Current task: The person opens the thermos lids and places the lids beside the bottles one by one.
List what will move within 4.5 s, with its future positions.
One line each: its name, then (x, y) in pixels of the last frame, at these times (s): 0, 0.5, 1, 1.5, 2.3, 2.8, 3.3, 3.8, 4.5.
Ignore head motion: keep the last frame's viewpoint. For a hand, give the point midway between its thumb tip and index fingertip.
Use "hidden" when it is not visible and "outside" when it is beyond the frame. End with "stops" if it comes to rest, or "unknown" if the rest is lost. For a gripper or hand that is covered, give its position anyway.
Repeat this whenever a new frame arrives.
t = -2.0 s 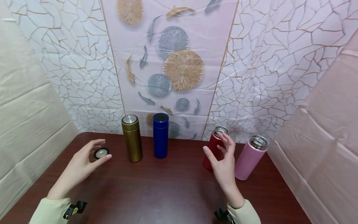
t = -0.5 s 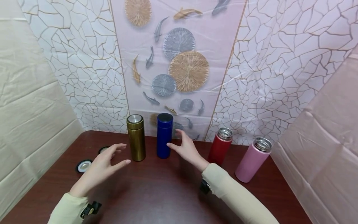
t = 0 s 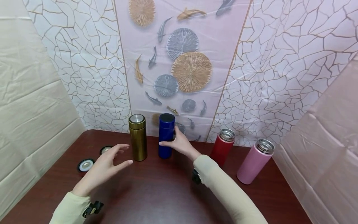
blue thermos bottle: (166, 140) (165, 140) (165, 140) (168, 131) (170, 145) (173, 165) (174, 179) (174, 192) (180, 213)
blue thermos lid: (167, 121) (167, 121) (167, 120) (170, 110) (168, 123) (167, 140) (162, 154) (152, 173) (153, 205)
left hand: (135, 153) (137, 154) (137, 154) (136, 154) (137, 155) (140, 156) (144, 161) (151, 172) (164, 209)
right hand: (170, 132) (166, 131) (167, 131) (169, 122) (170, 136) (170, 155) (169, 170) (167, 189) (173, 211)

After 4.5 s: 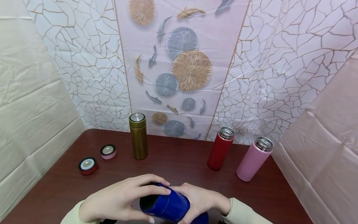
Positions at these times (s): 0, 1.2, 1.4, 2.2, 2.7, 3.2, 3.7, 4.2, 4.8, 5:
blue thermos bottle: (181, 210) (179, 204) (178, 201) (171, 190) (176, 202) (173, 202) (172, 200) (175, 199) (173, 200) (173, 202)
blue thermos lid: (154, 201) (155, 202) (154, 198) (148, 183) (150, 195) (148, 196) (146, 195) (150, 196) (148, 196) (147, 199)
left hand: (165, 206) (168, 206) (169, 201) (159, 179) (157, 196) (157, 196) (154, 195) (159, 197) (153, 196) (153, 194)
right hand: (174, 208) (172, 205) (171, 200) (169, 187) (169, 201) stops

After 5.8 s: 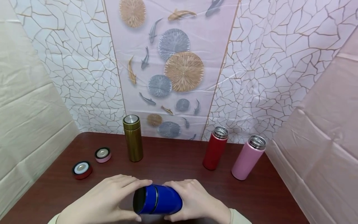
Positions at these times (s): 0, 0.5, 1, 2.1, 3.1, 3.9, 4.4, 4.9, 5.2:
blue thermos bottle: (171, 201) (170, 202) (170, 199) (170, 198) (169, 202) (169, 197) (172, 194) (176, 191) (179, 189)
blue thermos lid: (144, 200) (143, 199) (144, 197) (143, 197) (141, 200) (131, 195) (124, 179) (115, 168) (110, 167)
left hand: (151, 198) (147, 199) (154, 194) (155, 196) (151, 199) (141, 196) (135, 180) (124, 168) (119, 164)
right hand: (166, 200) (166, 201) (166, 198) (166, 197) (166, 201) (168, 197) (172, 195) (175, 192) (178, 189)

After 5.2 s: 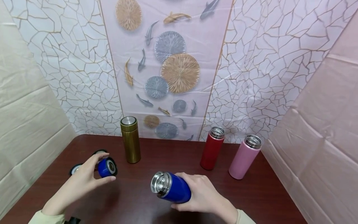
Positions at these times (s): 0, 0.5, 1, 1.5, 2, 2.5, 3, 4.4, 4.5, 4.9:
blue thermos bottle: (176, 189) (177, 189) (178, 189) (178, 188) (178, 188) (180, 186) (194, 173) (212, 174) (212, 175) (215, 174)
blue thermos lid: (107, 168) (105, 169) (106, 172) (104, 174) (101, 175) (98, 177) stops
left hand: (117, 165) (114, 166) (115, 170) (113, 172) (107, 171) (105, 176) stops

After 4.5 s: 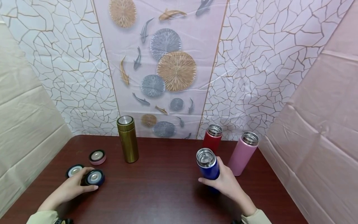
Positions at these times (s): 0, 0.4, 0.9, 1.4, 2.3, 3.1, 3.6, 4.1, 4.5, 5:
blue thermos bottle: (210, 172) (213, 172) (219, 173) (223, 174) stops
left hand: (102, 177) (101, 176) (102, 176) (102, 175) (103, 164) (107, 150) (107, 149) (107, 149) (108, 150) (110, 151)
right hand: (207, 168) (210, 166) (218, 165) (222, 166) (240, 158) (200, 162) (151, 147) (140, 138) (134, 138) (131, 140)

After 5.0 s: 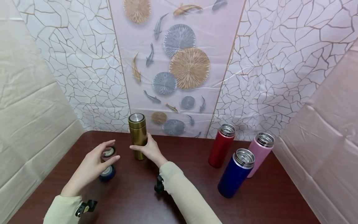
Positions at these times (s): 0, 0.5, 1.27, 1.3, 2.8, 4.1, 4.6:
gold thermos bottle: (139, 137) (140, 138) (148, 136) (148, 137) (165, 176) (165, 212) (167, 205)
left hand: (122, 148) (122, 149) (124, 149) (124, 149) (148, 168) (164, 206) (165, 196)
right hand: (141, 137) (142, 139) (149, 138) (149, 139) (166, 182) (166, 213) (171, 204)

